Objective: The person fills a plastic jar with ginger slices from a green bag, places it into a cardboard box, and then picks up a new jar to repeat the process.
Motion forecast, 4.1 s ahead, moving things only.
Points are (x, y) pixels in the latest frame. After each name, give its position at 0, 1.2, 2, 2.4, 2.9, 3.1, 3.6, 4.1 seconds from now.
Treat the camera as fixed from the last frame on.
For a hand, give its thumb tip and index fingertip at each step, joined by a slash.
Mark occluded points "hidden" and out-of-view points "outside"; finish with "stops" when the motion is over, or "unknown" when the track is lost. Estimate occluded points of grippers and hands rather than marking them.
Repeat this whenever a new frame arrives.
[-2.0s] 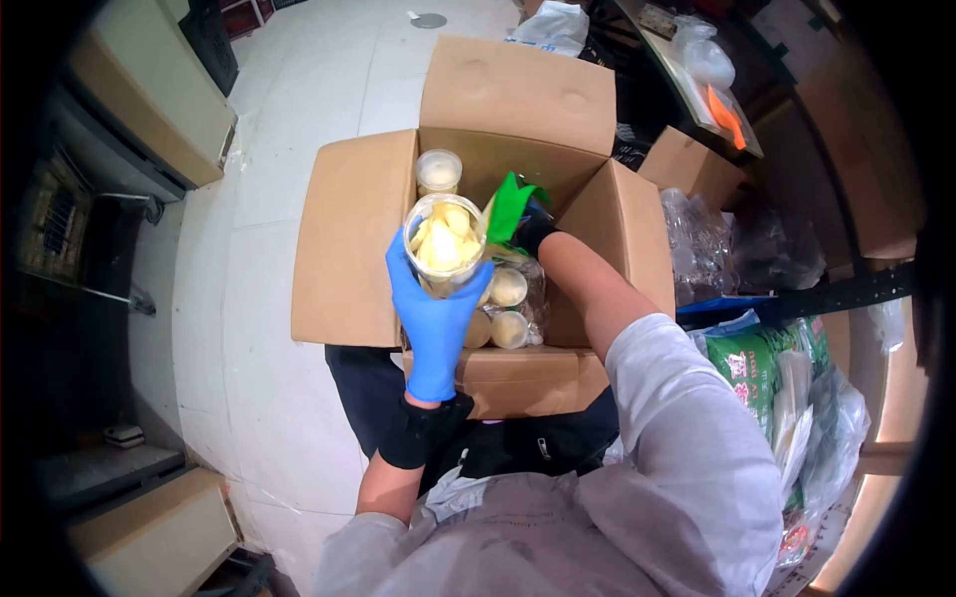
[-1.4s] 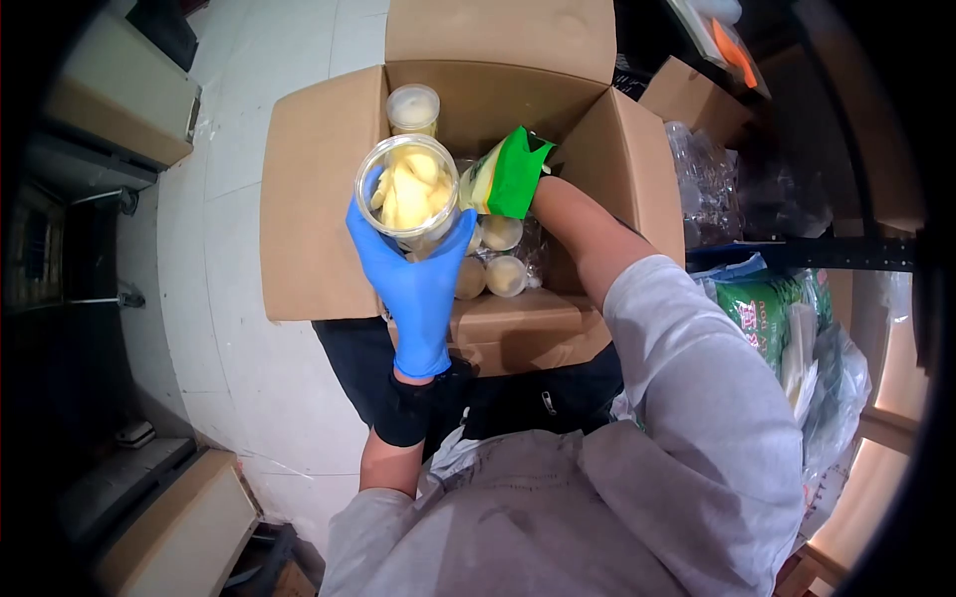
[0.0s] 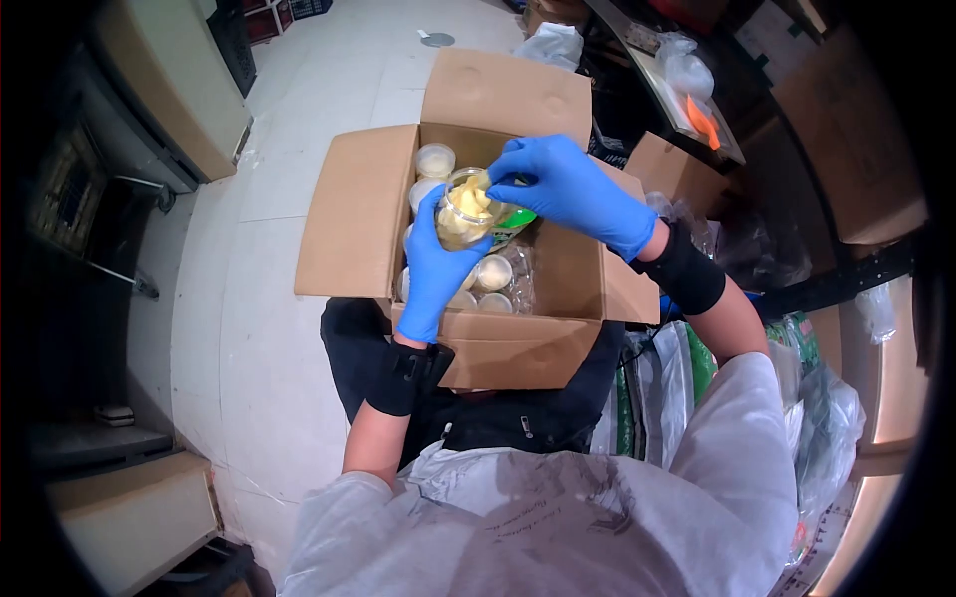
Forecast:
green and clear ginger bag: (514, 218) (514, 218) (514, 218) (514, 218) (514, 218) (514, 218) (514, 218) (497, 205)
right hand: (500, 189)/(496, 176) (515, 162)/(506, 123) (514, 179)/(519, 117) (514, 178)/(521, 115) (568, 137)/(520, 116) (566, 138)/(518, 116) (525, 172)/(519, 177) (490, 213)/(492, 198)

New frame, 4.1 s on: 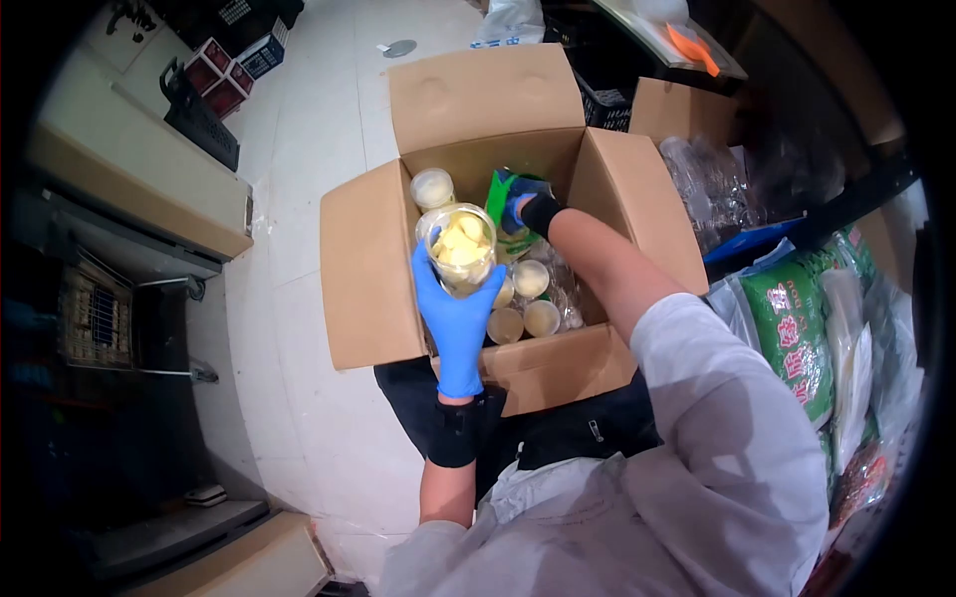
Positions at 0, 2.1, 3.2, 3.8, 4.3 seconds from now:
green and clear ginger bag: (511, 209) (516, 207) (524, 226) stops
large clump of ginger slices: hidden hidden (513, 177) (472, 238) (475, 250)
right hand: (506, 218)/(504, 201) (506, 204)/(502, 199) (543, 150)/(534, 148) (488, 216)/(486, 213) (499, 221)/(485, 209)

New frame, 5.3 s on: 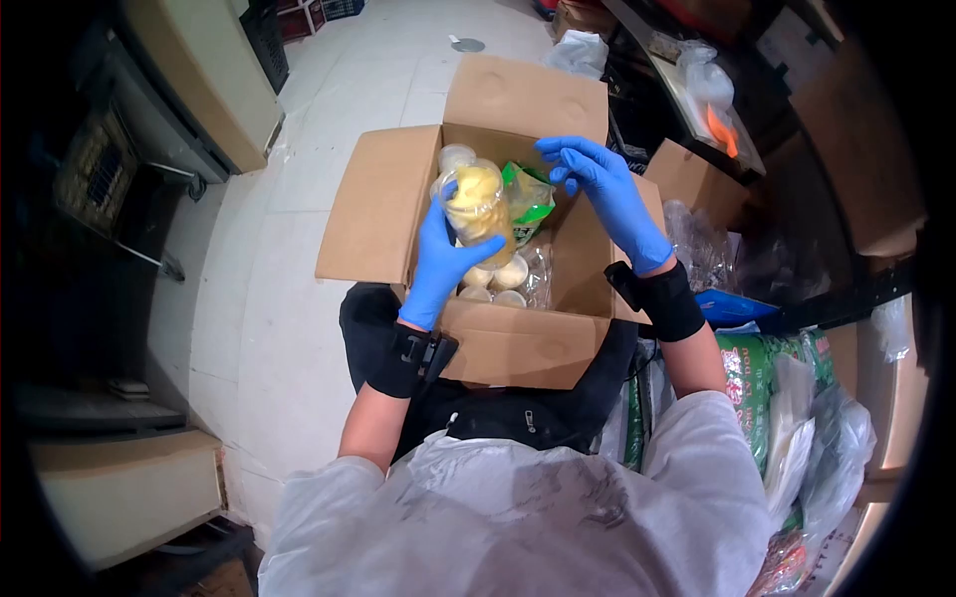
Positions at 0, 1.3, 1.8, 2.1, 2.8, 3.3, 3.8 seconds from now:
clear plastic jar of ginger slices: (480, 212) (468, 235) (472, 202) (460, 210) (468, 211) (464, 218) (460, 220)
green and clear ginger bag: (526, 201) (526, 201) (526, 201) (514, 209) (498, 217) stops
large clump of ginger slices: (475, 187) (461, 192) (469, 188) (461, 207) (455, 198) (451, 203) (450, 210)
left hand: (502, 236)/(460, 179) (440, 217)/(485, 198) (492, 223)/(450, 174) (494, 236)/(436, 188) (497, 226)/(432, 184) (490, 235)/(432, 185) (490, 238)/(428, 191)
right hand: (567, 148)/(542, 145) (572, 201)/(554, 196) (518, 189)/(518, 188) (512, 204)/(509, 193) (489, 246)/(486, 242) (471, 237)/(470, 236) (468, 245)/(467, 243)

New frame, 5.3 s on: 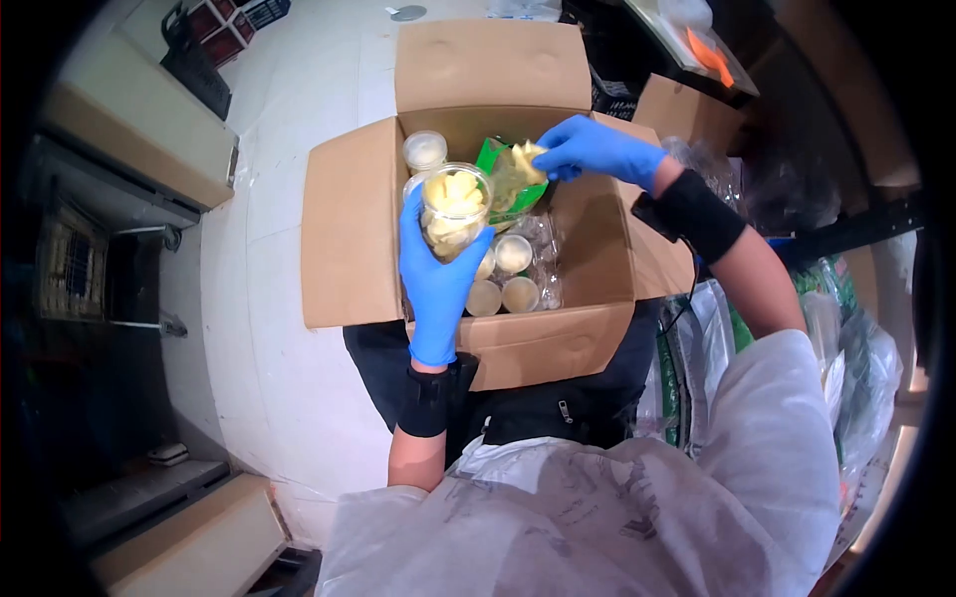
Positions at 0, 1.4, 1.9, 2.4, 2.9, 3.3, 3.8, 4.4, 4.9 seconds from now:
clear plastic jar of ginger slices: (456, 210) (474, 219) (475, 222) (382, 240) (380, 263) (397, 259) (405, 256) (399, 267) (412, 264)
small pinch of ginger slices: (526, 161) (478, 192) (481, 205) hidden hidden hidden hidden hidden hidden
left hand: (489, 228)/(427, 185) (508, 245)/(446, 184) (509, 241)/(449, 187) (430, 247)/(342, 227) (425, 256)/(328, 243) (443, 258)/(352, 229) (453, 260)/(359, 228) (446, 257)/(356, 232) (464, 272)/(364, 236)
right hand: (536, 159)/(543, 169) (494, 170)/(491, 152) (487, 190)/(486, 175) (486, 221)/(483, 216) (495, 184)/(494, 179) (513, 190)/(522, 194) (512, 183)/(525, 192) (487, 194)/(491, 194) (412, 204)/(421, 162)

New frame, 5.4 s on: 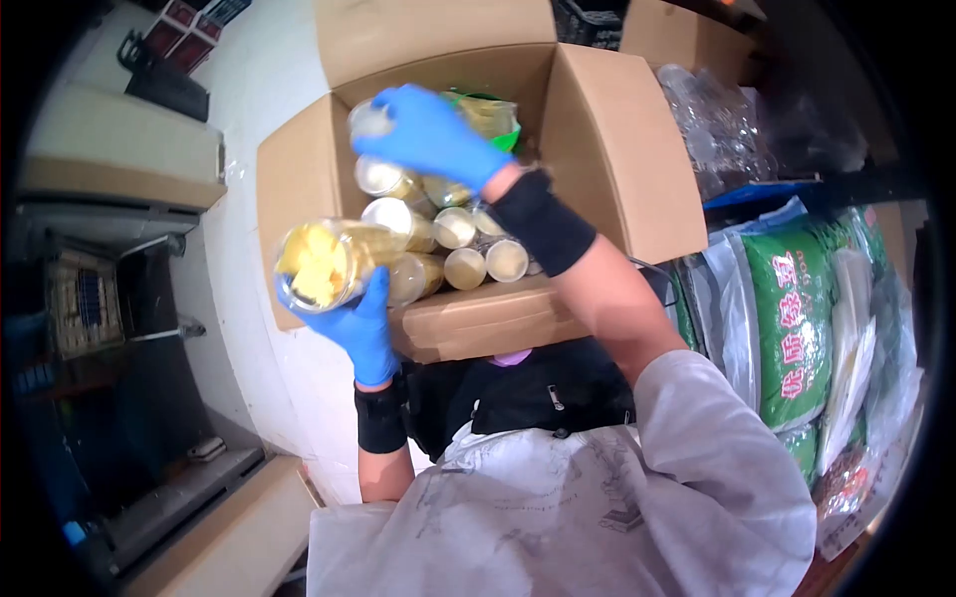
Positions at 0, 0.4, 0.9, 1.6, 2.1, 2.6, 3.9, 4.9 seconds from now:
clear plastic jar of ginger slices: (335, 264) (375, 230) (358, 237) (360, 236) (372, 242) (370, 249) (385, 264) (386, 289)
translucent plastic jar lid: (372, 124) (340, 111) (321, 199) (325, 230) (337, 226) (346, 216) stops
left hand: (372, 264)/(281, 261) (426, 238)/(328, 211) (410, 242)/(316, 220) (406, 247)/(322, 218) (404, 263)/(332, 212) (405, 258)/(341, 206) (394, 272)/(362, 207) (354, 297)/(381, 215)
right hand: (361, 138)/(380, 103) (379, 74)/(319, 63) (347, 207)/(286, 144) (369, 247)/(313, 209) (372, 231)/(328, 209) (372, 239)/(328, 213) (370, 246)/(310, 215) (366, 224)/(319, 211)

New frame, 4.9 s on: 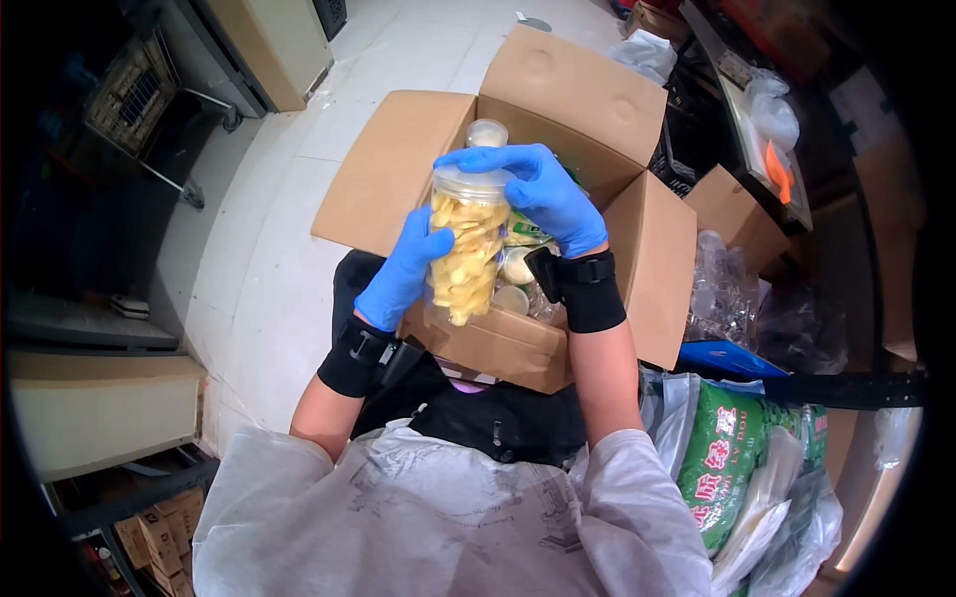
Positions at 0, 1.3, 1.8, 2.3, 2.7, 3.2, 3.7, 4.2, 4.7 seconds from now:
clear plastic jar of ginger slices: (468, 243) (477, 351) (493, 324) (488, 353) (473, 314) (309, 266) (290, 208) (529, 180) (548, 194)
green and clear ginger bag: (527, 227) (527, 227) (527, 227) (527, 227) (527, 227) (534, 203) (537, 192) (661, 156) (754, 223)
translucent plastic jar lid: (474, 179) (503, 324) (526, 313) (509, 352) (490, 311) (298, 263) (268, 194) (524, 151) (554, 181)
left hand: (452, 229)/(481, 199) (493, 378)/(518, 268) (507, 378)/(508, 259) (494, 405)/(510, 297) (488, 372)/(481, 270) (345, 315)/(313, 209) (311, 246)/(264, 146) (537, 189)/(544, 91) (552, 199)/(583, 165)
right hand: (512, 187)/(457, 163) (508, 388)/(484, 271) (544, 381)/(525, 255) (521, 408)/(498, 293) (537, 275)/(523, 182) (561, 214)/(573, 176) (585, 162)/(591, 156) (779, 119)/(775, 123) (840, 214)/(834, 196)

